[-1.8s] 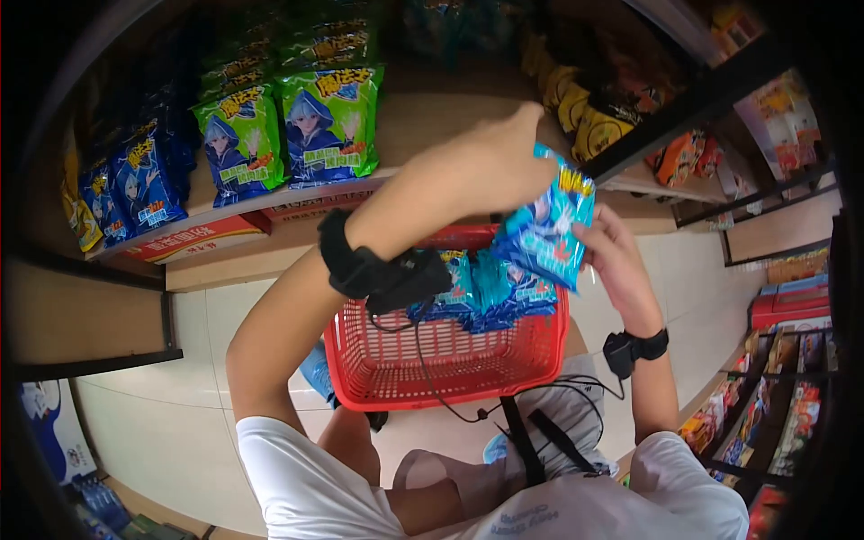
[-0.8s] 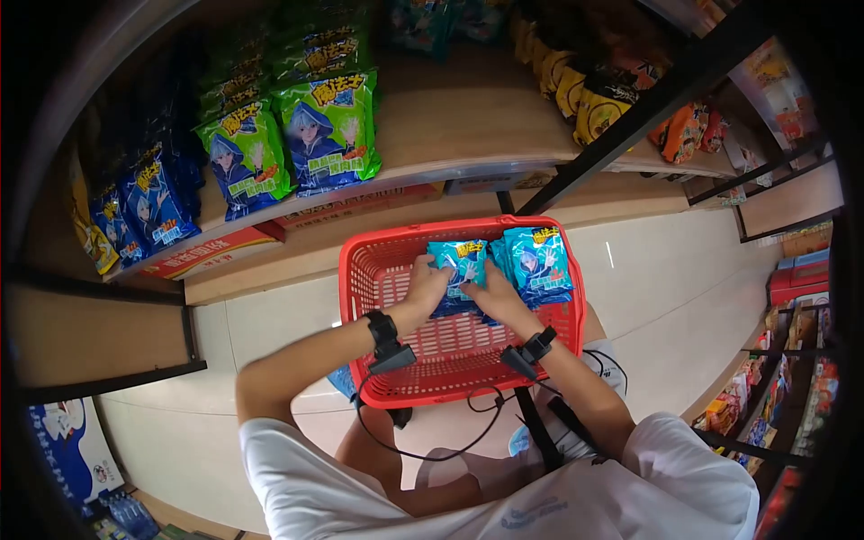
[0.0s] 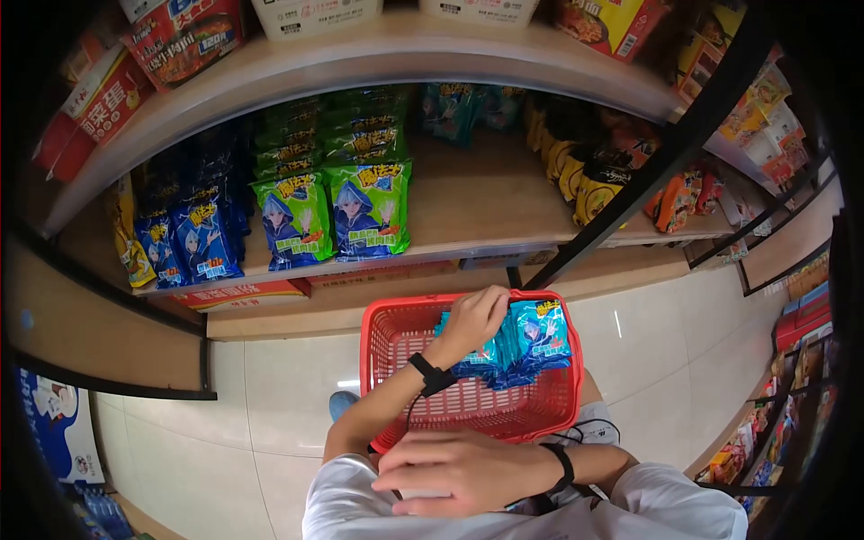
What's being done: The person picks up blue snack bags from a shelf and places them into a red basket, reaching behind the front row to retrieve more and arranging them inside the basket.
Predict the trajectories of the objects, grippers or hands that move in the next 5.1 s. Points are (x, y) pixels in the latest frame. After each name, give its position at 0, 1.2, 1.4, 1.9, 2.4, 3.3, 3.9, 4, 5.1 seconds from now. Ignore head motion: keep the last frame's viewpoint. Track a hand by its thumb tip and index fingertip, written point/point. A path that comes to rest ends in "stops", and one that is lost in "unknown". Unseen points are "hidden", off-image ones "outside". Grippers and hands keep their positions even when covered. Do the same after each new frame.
teal snack bag: hidden (452, 103) (453, 105) (521, 154) (494, 345) (463, 338) (463, 340) (462, 340) (470, 337)
left hand: (502, 293)/(502, 289) (450, 109)/(435, 98) (454, 111)/(439, 98) (514, 160)/(485, 134) (479, 346)/(467, 335) (451, 335)/(446, 332) (430, 328)/(442, 333) (430, 330)/(442, 337) (447, 328)/(469, 338)
right hand: (409, 489)/(390, 465) (463, 119)/(465, 114) (467, 116)/(470, 111) (542, 173)/(550, 173) (519, 339)/(524, 335) (452, 354)/(455, 323) stops

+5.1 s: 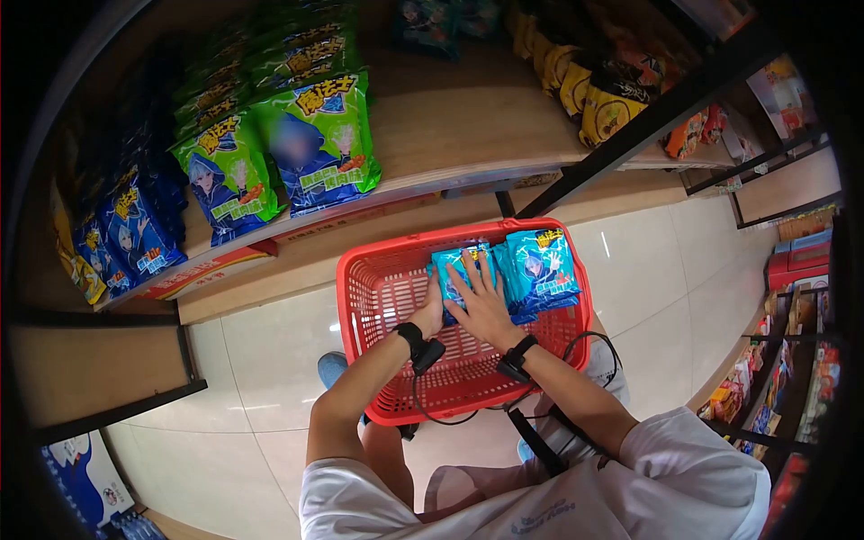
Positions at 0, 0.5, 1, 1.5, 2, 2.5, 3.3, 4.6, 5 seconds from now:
teal snack bag: hidden hidden hidden hidden hidden hidden outside (435, 5) (570, 58)
right hand: (449, 304)/(451, 266) (507, 320)/(498, 321) (531, 310)/(510, 315) (530, 286)/(505, 279) (534, 282)/(507, 274) (532, 305)/(506, 312) (519, 150)/(502, 119) (451, 28)/(452, 26) (586, 108)/(595, 87)

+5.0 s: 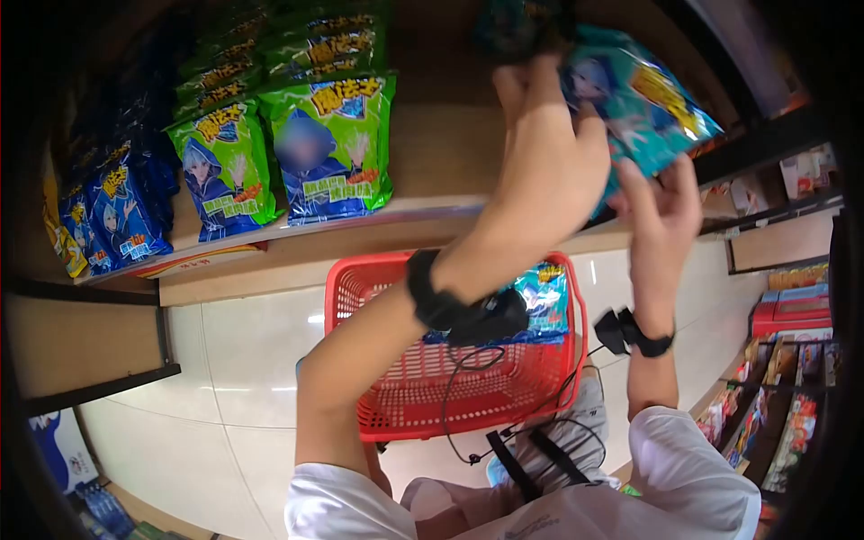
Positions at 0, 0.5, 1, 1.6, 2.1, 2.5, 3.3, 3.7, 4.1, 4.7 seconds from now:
teal snack bag: (632, 115) (496, 312) (462, 305) (466, 301) (464, 301) (462, 302) (468, 316) (468, 316) (468, 316) hidden
teal snack bag: hidden hidden hidden hidden hidden hidden (514, 17) (506, 16) (535, 14) (481, 302)
left hand: (581, 107)/(552, 59) (473, 337)/(466, 310) (444, 320)/(437, 297) (449, 327)/(437, 284) (446, 297)/(425, 281) (450, 294)/(429, 286) (519, 24)/(511, 25) (506, 9)/(493, 2) (536, 30)/(509, 2) (474, 297)/(460, 298)
right hand: (627, 163)/(637, 141) (519, 315)/(523, 304) (483, 327)/(494, 294) (450, 323)/(451, 286) (444, 322)/(448, 278) (442, 322)/(446, 278) (543, 51)/(533, 47) (528, 25)/(539, 24) (540, 49)/(546, 32) (501, 335)/(508, 301)

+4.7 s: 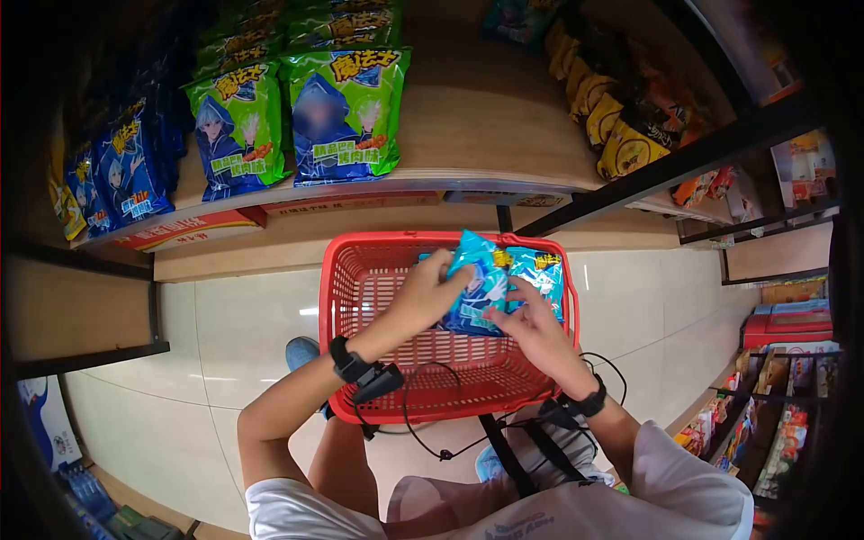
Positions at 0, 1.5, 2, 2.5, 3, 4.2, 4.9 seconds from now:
teal snack bag: (518, 19) (518, 19) (523, 9) (555, 60) (499, 308) (453, 282) (465, 279)
left hand: (473, 273)/(458, 275) (515, 9)/outside (525, 7)/outside (591, 70)/(568, 52) (477, 288)/(478, 292) (460, 283)/(434, 269) (472, 297)/(441, 293)
right hand: (499, 312)/(506, 280) (528, 14)/(541, 9) (511, 30)/(516, 11) (576, 100)/(578, 77) (542, 339)/(539, 310) (555, 354)/(540, 357) (488, 369)/(480, 367)

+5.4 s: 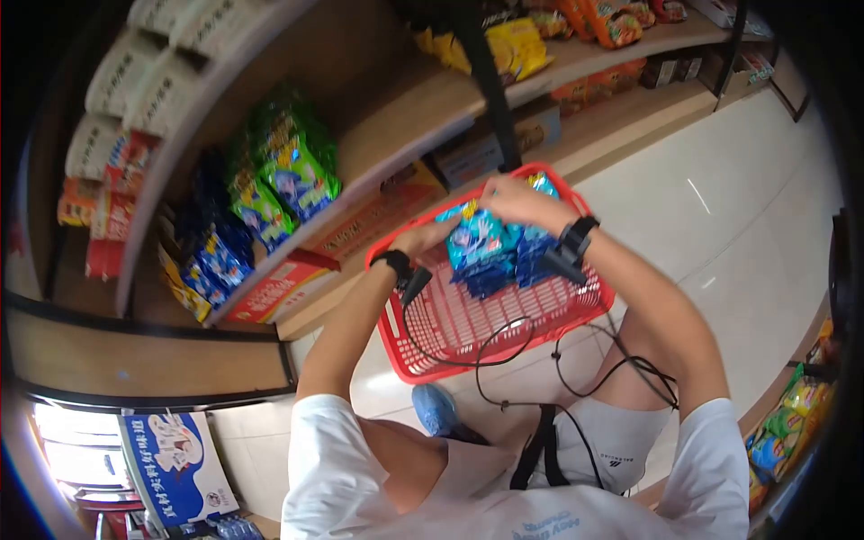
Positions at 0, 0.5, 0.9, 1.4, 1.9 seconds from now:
teal snack bag: (477, 238) (463, 234) (459, 232) (458, 231) (461, 225)
right hand: (479, 204)/(491, 210) (472, 237)/(488, 213) (467, 251)/(476, 224) (466, 245)/(483, 217) (470, 234)/(496, 206)

